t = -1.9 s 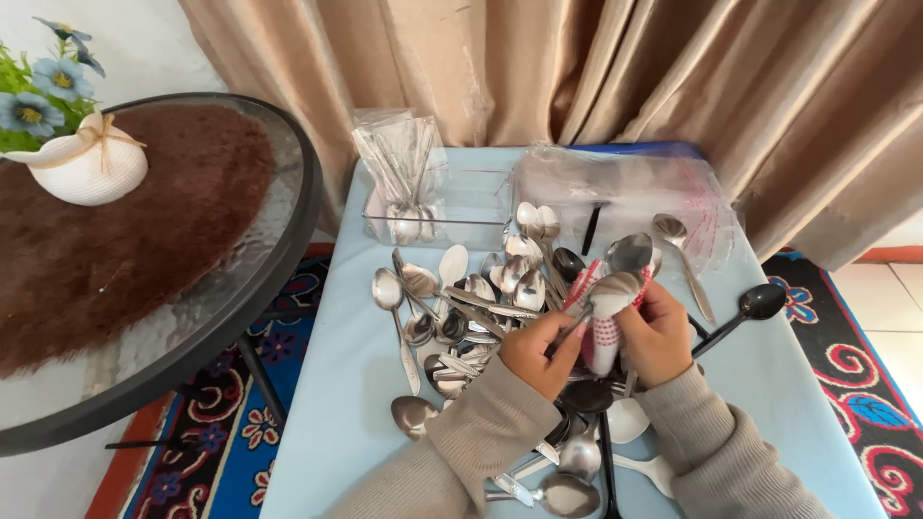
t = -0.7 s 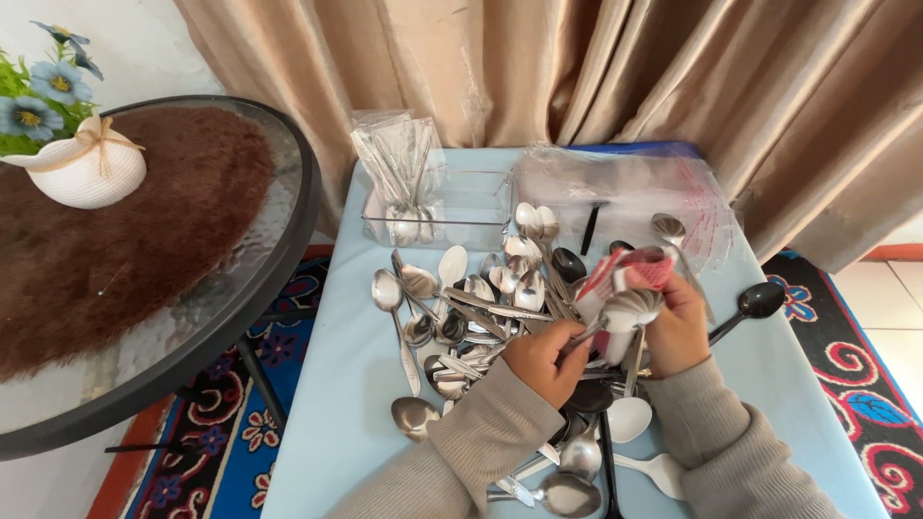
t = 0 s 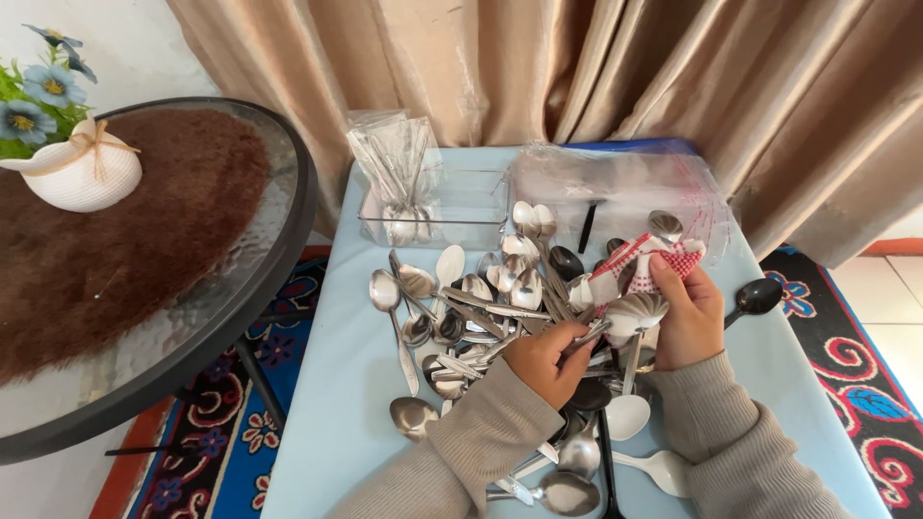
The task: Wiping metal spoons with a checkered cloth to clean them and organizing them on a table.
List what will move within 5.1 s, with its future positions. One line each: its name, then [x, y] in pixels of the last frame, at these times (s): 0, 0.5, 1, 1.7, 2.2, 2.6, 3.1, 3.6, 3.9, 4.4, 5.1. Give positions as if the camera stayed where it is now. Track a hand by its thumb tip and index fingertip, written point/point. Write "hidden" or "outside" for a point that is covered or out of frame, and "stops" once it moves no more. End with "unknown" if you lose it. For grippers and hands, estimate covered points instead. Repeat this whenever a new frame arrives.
red and white checkered cloth: [649, 265] [647, 267] [647, 266] [646, 266] [644, 266] [624, 283] [664, 263] [631, 286] [632, 289] [627, 290] [732, 241]
small bunch of metal spoons: [609, 324] [609, 323] [609, 324] [609, 324] [608, 324] [601, 316] [610, 325] [594, 312] [591, 320] [572, 314] [585, 318]
left hand: [587, 337]/[590, 341] [588, 341]/[588, 339] [585, 340]/[588, 342] [588, 342]/[589, 342] [587, 340]/[588, 342] [583, 339]/[584, 337] [587, 344]/[590, 342] [578, 333]/[586, 341] [566, 320]/[583, 325] [562, 311]/[591, 315] [577, 326]/[605, 346]
right hand: [651, 253]/[646, 259] [647, 255]/[644, 258] [644, 255]/[644, 260] [649, 257]/[647, 263] [647, 260]/[646, 265] [617, 266]/[618, 269] [659, 252]/[660, 260] [627, 265]/[628, 270] [631, 266]/[632, 270] [608, 279]/[613, 280] [769, 245]/[770, 222]

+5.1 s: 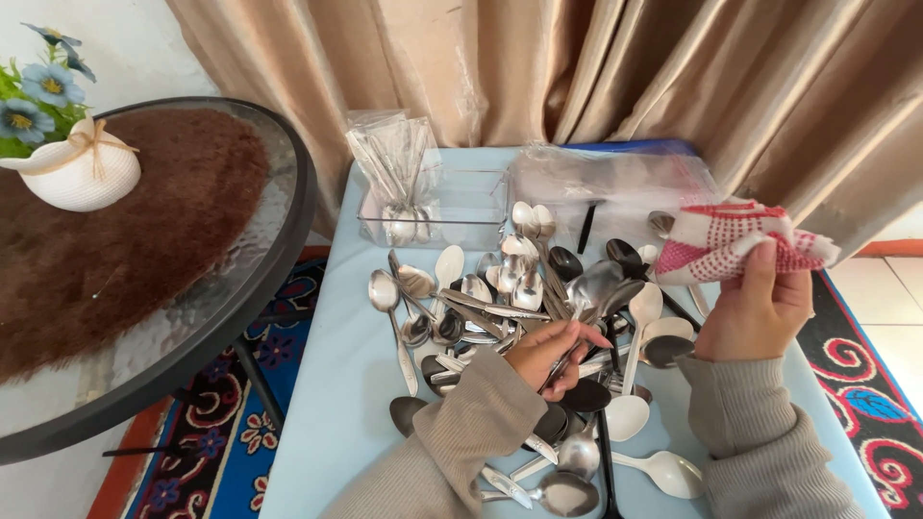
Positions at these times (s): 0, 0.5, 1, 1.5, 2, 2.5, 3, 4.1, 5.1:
red and white checkered cloth: [733, 241] [635, 269] [611, 295] [672, 269] [669, 269] [651, 281] [645, 284] [717, 267] [681, 271]
small bunch of metal spoons: [586, 317] [583, 317] [586, 331] [609, 323] [606, 330] [602, 332] [601, 331] [605, 318] [584, 301]
left hand: [578, 325]/[606, 345] [580, 326]/[606, 342] [584, 336]/[604, 356] [594, 345]/[599, 380] [598, 350]/[590, 394] [600, 353]/[588, 396] [600, 355]/[585, 396] [601, 349]/[584, 389] [576, 330]/[594, 326]
right hand: [770, 245]/[771, 221] [629, 293]/[634, 280] [590, 314]/[603, 287] [658, 261]/[675, 253] [663, 256]/[674, 255] [648, 265]/[656, 264] [626, 272]/[638, 268] [743, 244]/[732, 245] [682, 250]/[684, 252]

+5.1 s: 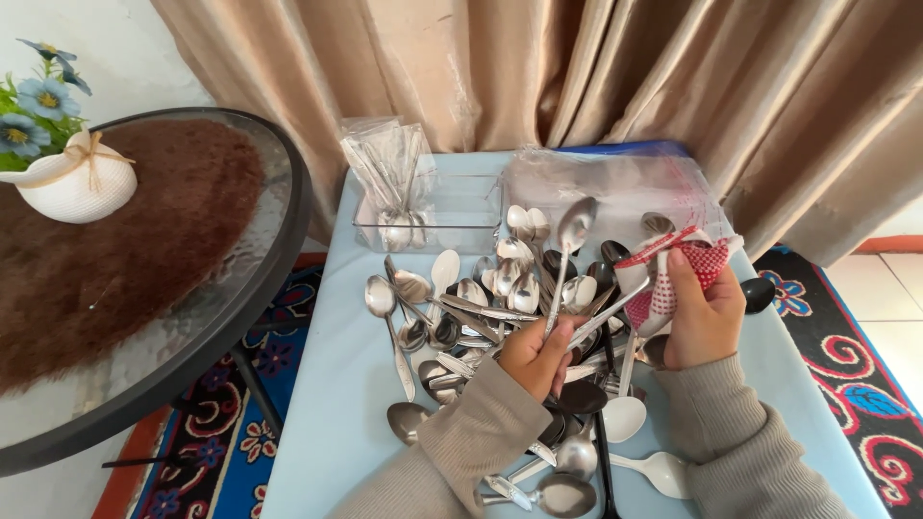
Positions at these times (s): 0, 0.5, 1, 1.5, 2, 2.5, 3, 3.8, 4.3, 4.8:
red and white checkered cloth: [674, 270] [694, 268] [684, 269] [728, 260] [648, 275] [643, 287] [666, 277] [679, 272] [666, 278] [686, 276]
small bunch of metal spoons: [578, 301] [600, 307] [599, 303] [597, 299] [615, 328] [618, 346] [621, 352] [625, 360] [624, 358] [596, 317]
left hand: [570, 331]/[588, 326] [572, 331]/[570, 358] [566, 324]/[559, 355] [564, 323]/[581, 346] [578, 343]/[591, 370] [591, 357]/[602, 383] [592, 361]/[601, 391] [598, 368]/[607, 405] [596, 369]/[598, 395] [576, 329]/[593, 363]
right hand: [673, 249]/[676, 251] [693, 248]/[698, 242] [675, 256]/[678, 253] [755, 236]/[742, 234] [677, 261]/[665, 255] [632, 270]/[640, 268] [659, 258]/[671, 260] [674, 256]/[676, 256] [663, 258]/[664, 254] [707, 250]/[705, 248]

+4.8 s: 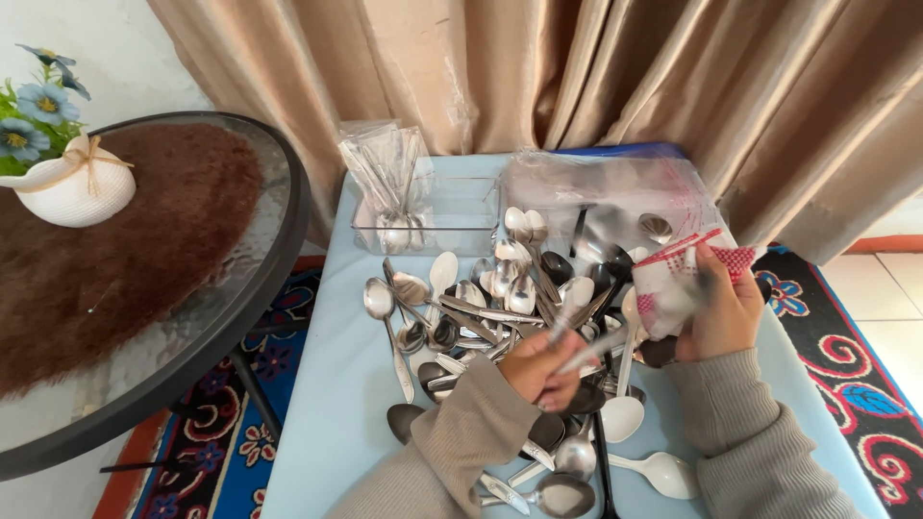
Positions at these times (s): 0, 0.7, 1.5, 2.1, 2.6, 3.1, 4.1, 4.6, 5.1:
red and white checkered cloth: [684, 277] [618, 304] [629, 304] [604, 319] [583, 344] [568, 352] [647, 276] [664, 280] [607, 314]
small bunch of metal spoons: [594, 319] [591, 298] [610, 290] [604, 278] [577, 290] [507, 279] [598, 332] [586, 313] [596, 290]
left hand: [574, 331]/[592, 364] [563, 332]/[569, 346] [565, 332]/[575, 349] [565, 330]/[570, 347] [543, 328]/[570, 310] [507, 306]/[545, 311] [592, 366]/[582, 392] [567, 331]/[563, 365] [569, 331]/[559, 359]
right hand: [704, 251]/[701, 250] [613, 275]/[616, 277] [627, 274]/[632, 280] [586, 306]/[594, 310] [551, 357]/[561, 349] [544, 367]/[557, 361] [658, 264]/[656, 263] [677, 252]/[679, 257] [598, 298]/[604, 299]

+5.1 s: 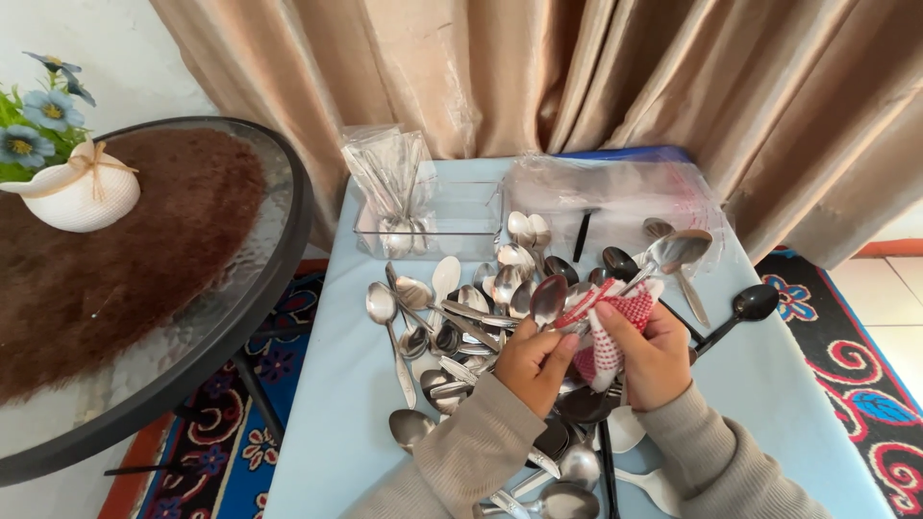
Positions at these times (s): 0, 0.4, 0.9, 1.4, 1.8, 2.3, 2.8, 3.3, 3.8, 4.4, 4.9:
red and white checkered cloth: [610, 323] [612, 316] [607, 325] [587, 351] [565, 369] [582, 357] [633, 292] [631, 311] [615, 325] [622, 325] [624, 324]
small bunch of metal spoons: [598, 298] [598, 304] [605, 296] [575, 301] [525, 312] [458, 300] [568, 328] [577, 327] [579, 320] stops
left hand: [571, 340]/[561, 369] [573, 347]/[558, 369] [571, 342]/[561, 364] [538, 323]/[540, 334] [540, 323]/[551, 330] [446, 284]/[467, 305] [566, 338]/[569, 366] [577, 353]/[575, 363] [580, 352]/[571, 367] [579, 352]/[570, 369] [573, 348]/[566, 362]
right hand: [601, 307]/[607, 307] [621, 295]/[611, 293] [599, 308]/[603, 308] [566, 348]/[572, 345] [536, 385]/[558, 381] [552, 345]/[567, 344] [654, 283]/[643, 276] [618, 301]/[619, 300] [605, 305]/[602, 305] [610, 305]/[607, 308] [616, 300]/[609, 302]

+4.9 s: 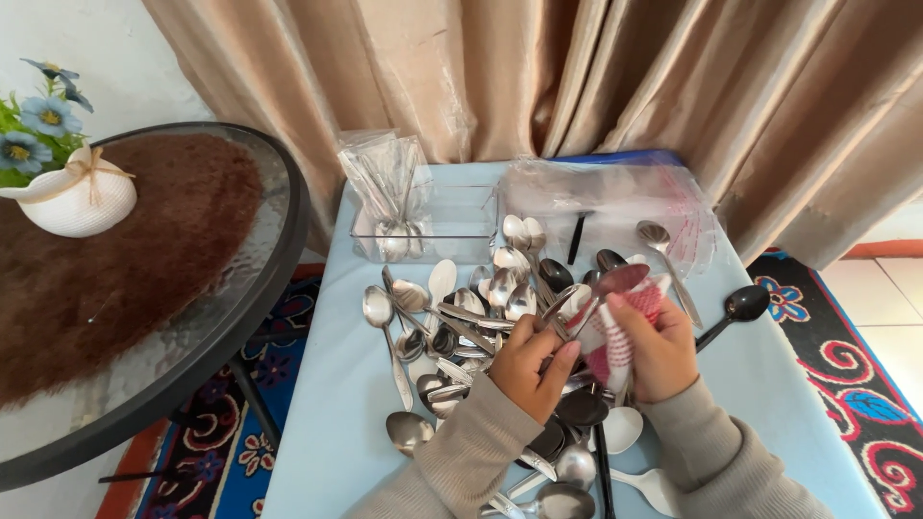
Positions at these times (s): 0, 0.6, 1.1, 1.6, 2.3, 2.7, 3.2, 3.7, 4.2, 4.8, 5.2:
red and white checkered cloth: [620, 323] [612, 327] [605, 320] [539, 373] [531, 406] [539, 406] [524, 388] stops
small bunch of metal spoons: [578, 317] [577, 317] [547, 304] [463, 298] [462, 318] [527, 299] [566, 301] [560, 305] [430, 256] [435, 256] [439, 255]
left hand: [571, 346]/[563, 361] [573, 350]/[562, 364] [556, 333]/[556, 347] [482, 321]/[495, 358] [492, 347]/[512, 364] [532, 339]/[555, 332] [534, 326]/[554, 304] [546, 327]/[565, 326] [435, 279]/[455, 282] [438, 283]/[460, 283] [442, 283]/[466, 285]
right hand: [612, 300]/[605, 301] [604, 305]/[600, 312] [613, 294]/[604, 296] [567, 352]/[528, 328] [518, 418]/[505, 397] [526, 398]/[516, 399] [555, 352]/[546, 353] [542, 361]/[529, 352] [593, 295]/[586, 280] [544, 198]/[561, 183] [557, 190]/[559, 184]

